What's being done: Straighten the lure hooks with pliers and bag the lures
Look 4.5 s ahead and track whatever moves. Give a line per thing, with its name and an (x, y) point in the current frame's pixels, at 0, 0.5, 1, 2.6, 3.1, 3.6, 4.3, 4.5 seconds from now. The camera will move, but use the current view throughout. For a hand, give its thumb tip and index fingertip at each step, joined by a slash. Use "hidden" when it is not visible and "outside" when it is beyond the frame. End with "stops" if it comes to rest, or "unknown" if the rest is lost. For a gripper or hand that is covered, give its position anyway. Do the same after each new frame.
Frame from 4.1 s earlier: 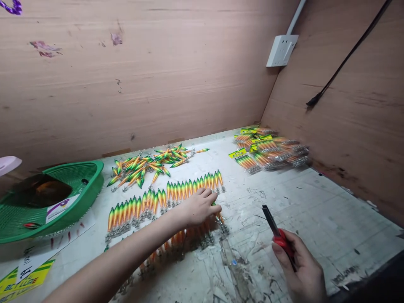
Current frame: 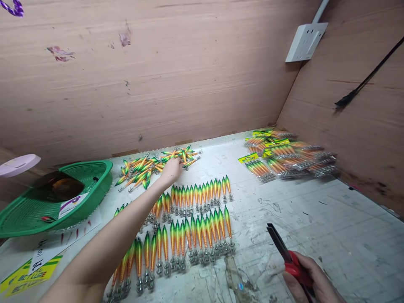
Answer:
red and black pliers: hidden (290, 262) (302, 263) hidden hidden (284, 294) (269, 299) (270, 298)
green and orange lure: hidden hidden hidden (192, 159) (210, 164) (233, 250) (220, 260) (217, 257)
green and orange lure: (188, 163) (219, 195) (245, 226) (230, 221) stops
left hand: (188, 163)/(185, 162) (222, 203)/(221, 200) (243, 224)/(245, 227) (201, 160)/(197, 156) (212, 162)/(211, 163) (240, 256)/(244, 249) (220, 268)/(232, 263) (216, 268)/(228, 264)

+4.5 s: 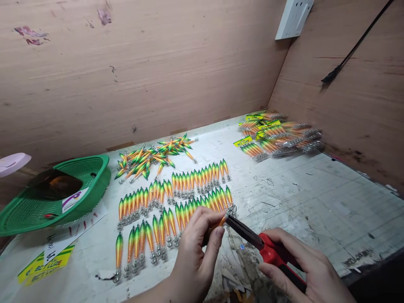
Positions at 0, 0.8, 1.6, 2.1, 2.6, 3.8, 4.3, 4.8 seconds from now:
red and black pliers: (266, 247) (271, 258) (303, 219) hidden hidden hidden hidden (219, 276)
green and orange lure: (189, 155) (189, 155) (191, 153) (193, 152) (221, 170) (123, 289) (115, 291) (117, 290)
green and orange lure: (221, 222) (222, 229) (247, 200) (232, 196) stops
left hand: (221, 230)/(231, 226) (221, 236)/(233, 227) (246, 197)/(248, 202) (203, 156)/(204, 155) (220, 171)/(220, 170) (169, 262)/(187, 250) (165, 264)/(182, 248) (167, 260)/(183, 257)
right hand: (262, 259)/(263, 250) (266, 267)/(269, 265) (296, 222)/(303, 215) unknown

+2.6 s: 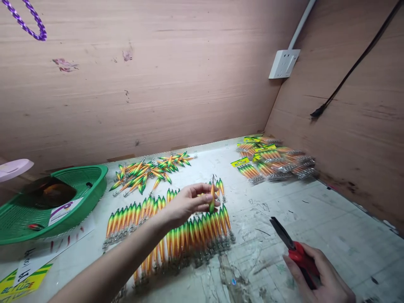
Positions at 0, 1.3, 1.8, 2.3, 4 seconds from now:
red and black pliers: hidden hidden hidden outside (189, 295)
green and orange lure: (213, 195) (158, 279) (162, 276) (167, 273) (153, 265)
left hand: (214, 194)/(215, 192) (151, 295)/(172, 281) (147, 297)/(167, 278) (149, 292)/(167, 289) (112, 299)/(139, 293)

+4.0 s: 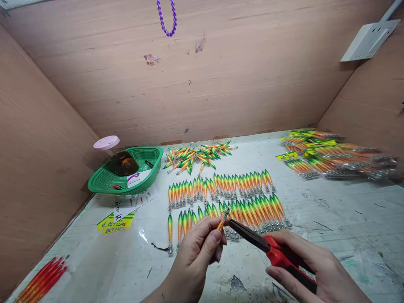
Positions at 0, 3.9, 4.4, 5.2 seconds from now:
red and black pliers: (273, 250) hidden hidden (326, 202)
clear bag with yellow header: (106, 254) (106, 254) (95, 270) (188, 211)
green and orange lure: (220, 227) (278, 207) stops
left hand: (224, 231)/(230, 237) (101, 253)/(89, 256) (74, 265)/(73, 269) (192, 212)/(190, 203)

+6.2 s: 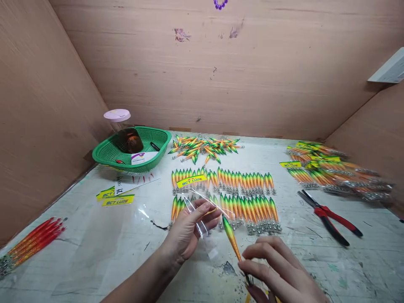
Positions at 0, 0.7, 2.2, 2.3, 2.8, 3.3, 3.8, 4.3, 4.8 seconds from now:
clear bag with yellow header: (201, 210) (213, 208) (206, 217) (206, 217) (208, 219) (213, 216) (211, 219) (211, 219) (209, 216)
green and orange lure: (266, 210) (223, 215) (201, 221) (201, 221) (202, 219) (205, 217) (205, 219) (202, 220) (202, 219)
green and orange lure: (274, 210) (274, 210) (274, 210) (274, 210) (292, 209) (228, 235) (216, 215) (208, 218) (207, 217)
green and orange lure: (269, 210) (269, 210) (269, 210) (269, 210) (269, 210) (269, 210) (269, 210) (269, 210) (237, 252)
left hand: (212, 204)/(206, 204) (223, 212)/(228, 213) (204, 205)/(217, 200) (205, 205)/(214, 199) (205, 204)/(214, 198) (213, 208)/(223, 205) (213, 211)/(221, 204) (208, 206)/(213, 201) (208, 205)/(217, 202)

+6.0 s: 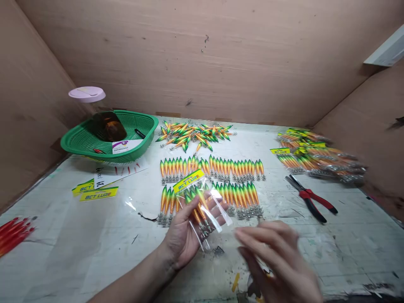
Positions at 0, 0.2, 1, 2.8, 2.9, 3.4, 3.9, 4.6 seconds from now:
clear bag with yellow header: (201, 209) (199, 210) (201, 207) (203, 207) (203, 207) (204, 209) (258, 224) (283, 218)
green and orange lure: (194, 211) (191, 210) (193, 212) (193, 213) (193, 214) (194, 215) (247, 221) (273, 211)
green and orange lure: (199, 209) (197, 208) (198, 210) (198, 209) (198, 210) (199, 212) (256, 221) (282, 211)
green and orange lure: (205, 205) (203, 206) (204, 207) (203, 207) (204, 207) (205, 209) (260, 221) (285, 213)
green and orange lure: (254, 194) (254, 194) (231, 229) (209, 203) (209, 204) (211, 207) (268, 222) (292, 214)
green and orange lure: (250, 194) (250, 194) (250, 194) hidden (223, 219) (219, 207) (271, 221) (293, 216)
left hand: (202, 197)/(208, 191) (201, 197)/(207, 191) (202, 199)/(208, 191) (206, 202)/(209, 193) (207, 202)/(210, 194) (211, 204)/(220, 205) (271, 223)/(276, 227) (284, 241)/(274, 234)
right hand: (249, 238)/(242, 229) (274, 218)/(268, 213) (245, 257)/(235, 246) unknown

